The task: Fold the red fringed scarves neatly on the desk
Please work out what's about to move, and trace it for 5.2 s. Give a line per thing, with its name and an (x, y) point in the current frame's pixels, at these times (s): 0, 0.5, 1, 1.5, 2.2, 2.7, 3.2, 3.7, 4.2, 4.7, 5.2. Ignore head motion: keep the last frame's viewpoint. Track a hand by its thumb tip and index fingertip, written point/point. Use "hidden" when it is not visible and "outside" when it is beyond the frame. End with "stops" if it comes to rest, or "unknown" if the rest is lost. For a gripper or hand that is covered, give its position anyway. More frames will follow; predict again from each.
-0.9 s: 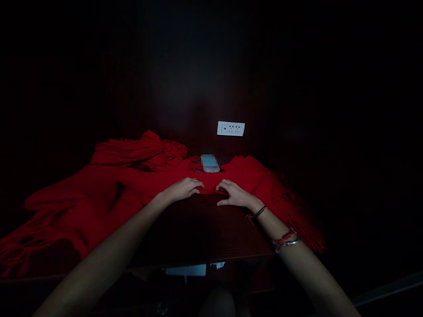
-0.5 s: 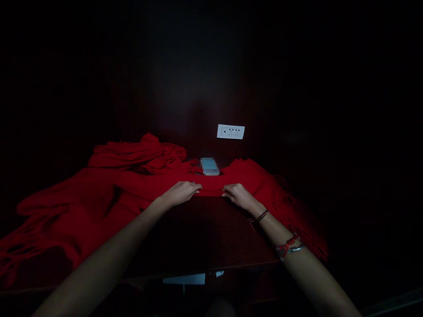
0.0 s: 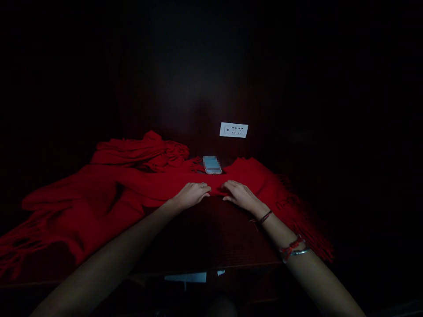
red fringed scarf: (186, 181) (186, 181) (186, 181) (186, 183) (188, 185) (187, 185) (185, 184) (180, 183) (200, 179) (197, 151) (198, 170)
left hand: (209, 195)/(209, 194) (208, 193)/(205, 194) (207, 192)/(204, 192) (216, 196)/(214, 196) (220, 200)/(218, 199) (219, 198)/(216, 199) (215, 191)/(213, 192) (209, 184)/(208, 184) (198, 171)/(200, 173) (198, 137)/(197, 141) (193, 160)/(196, 161)
right hand: (224, 197)/(222, 190) (223, 194)/(224, 195) (232, 192)/(230, 193) (235, 191)/(231, 191) (231, 196)/(228, 196) (243, 195)/(244, 196) (282, 184)/(277, 182) (288, 167)/(285, 167) (295, 144)/(288, 147) (292, 125)/(285, 127) (293, 146)/(290, 149)

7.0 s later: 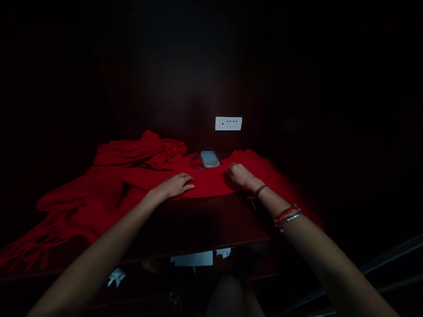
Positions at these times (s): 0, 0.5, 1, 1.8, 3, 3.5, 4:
red fringed scarf: (196, 182) (177, 181) (182, 181) (181, 179) (180, 175) (177, 177) (176, 176)
left hand: (194, 186)/(193, 181) (190, 191)/(192, 184) (167, 197)/(177, 193) (173, 186)/(173, 187) (171, 184)/(170, 186) stops
right hand: (230, 174)/(230, 176) (200, 182)/(198, 182) (198, 184)/(196, 183) (193, 189)/(188, 186) (192, 184)/(189, 184) (188, 182)/(188, 185) (184, 184)/(184, 182)

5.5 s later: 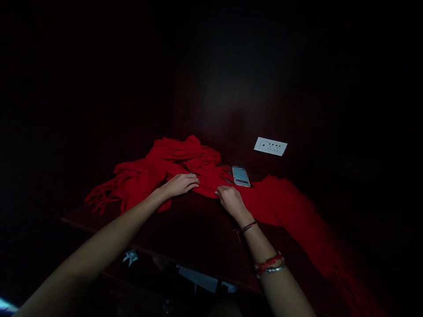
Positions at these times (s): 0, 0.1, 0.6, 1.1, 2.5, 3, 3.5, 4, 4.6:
red fringed scarf: (208, 185) (207, 185) (208, 186) (206, 185) (200, 185) (198, 184) (203, 177) (204, 179) (197, 163)
left hand: (199, 186)/(198, 186) (200, 186)/(198, 186) (203, 186)/(200, 186) (200, 186)/(198, 186) (198, 182)/(196, 182) (197, 177)/(193, 179) (185, 173)/(188, 168) (182, 179)/(188, 174) (140, 125)/(140, 119)
right hand: (216, 192)/(218, 194) (213, 194)/(215, 192) (214, 194)/(214, 194) (212, 192)/(211, 193) (196, 189)/(202, 184) (196, 191)/(201, 184) (230, 182)/(228, 183) (246, 187)/(245, 186) (245, 180)/(241, 177)

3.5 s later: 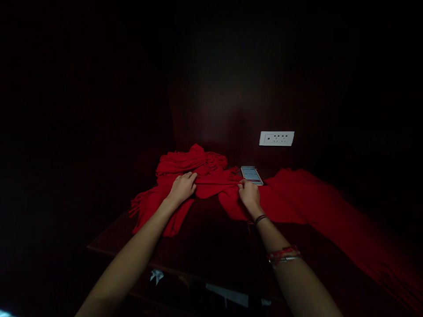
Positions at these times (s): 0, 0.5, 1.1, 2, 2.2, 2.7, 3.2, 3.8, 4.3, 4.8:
red fringed scarf: (211, 184) (213, 186) (202, 171) (225, 203) (223, 200) (225, 195) stops
left hand: (193, 184)/(196, 178) (191, 189)/(197, 184) (143, 145)/(142, 140) (217, 196)/(217, 188) (265, 211)/(261, 196) (244, 216)/(256, 211) (243, 202)/(244, 202) (246, 204)/(244, 205) (247, 204)/(244, 204) (251, 206)/(248, 206)
right hand: (240, 184)/(239, 185) (259, 187)/(257, 185) (255, 179)/(250, 177) (270, 213)/(268, 203) (272, 213)/(269, 203) (274, 223)/(269, 208) (271, 211)/(267, 206) (274, 208)/(272, 210) (257, 211)/(257, 207) (261, 208)/(260, 210)

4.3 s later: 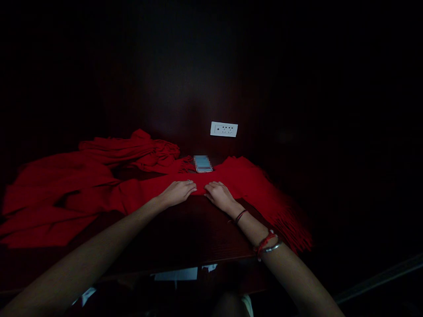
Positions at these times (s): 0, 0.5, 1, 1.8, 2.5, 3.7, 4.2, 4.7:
red fringed scarf: (171, 183) (170, 184) (170, 183) (170, 181) (171, 182) (180, 192) (179, 192) (200, 177)
left hand: (195, 190)/(194, 190) (199, 191)/(197, 192) (199, 192)/(196, 192) (194, 190)/(192, 190) (192, 195)/(191, 196) (196, 178)/(198, 174) (196, 171)/(191, 172) (234, 144)/(237, 142)
right hand: (205, 195)/(205, 191) (208, 192)/(207, 193) (205, 192)/(207, 192) (243, 194)/(243, 195) (221, 203)/(221, 198) (214, 198)/(213, 198) (222, 194)/(215, 186) (268, 169)/(261, 165)

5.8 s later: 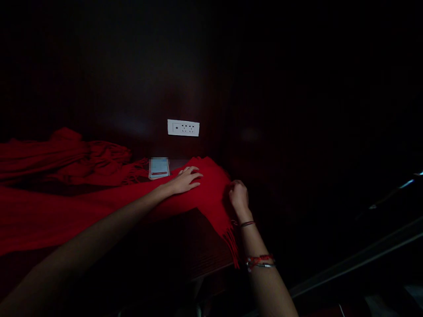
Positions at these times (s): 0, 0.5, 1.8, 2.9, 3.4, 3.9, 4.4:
red fringed scarf: (126, 199) (115, 198) (113, 202) (115, 199) (115, 199) (114, 203) (114, 203)
left hand: (199, 184)/(203, 178) (135, 219)/(154, 212) (124, 217)/(138, 214) (141, 211)/(153, 204) (142, 207)/(145, 208) (153, 212)/(155, 211) (152, 214)/(151, 212)
right hand: (235, 189)/(230, 186) (180, 216)/(176, 208) (173, 213)/(170, 214) (176, 203)/(173, 201) (180, 204)/(180, 202) (185, 202)/(183, 202) (174, 207)/(176, 207)

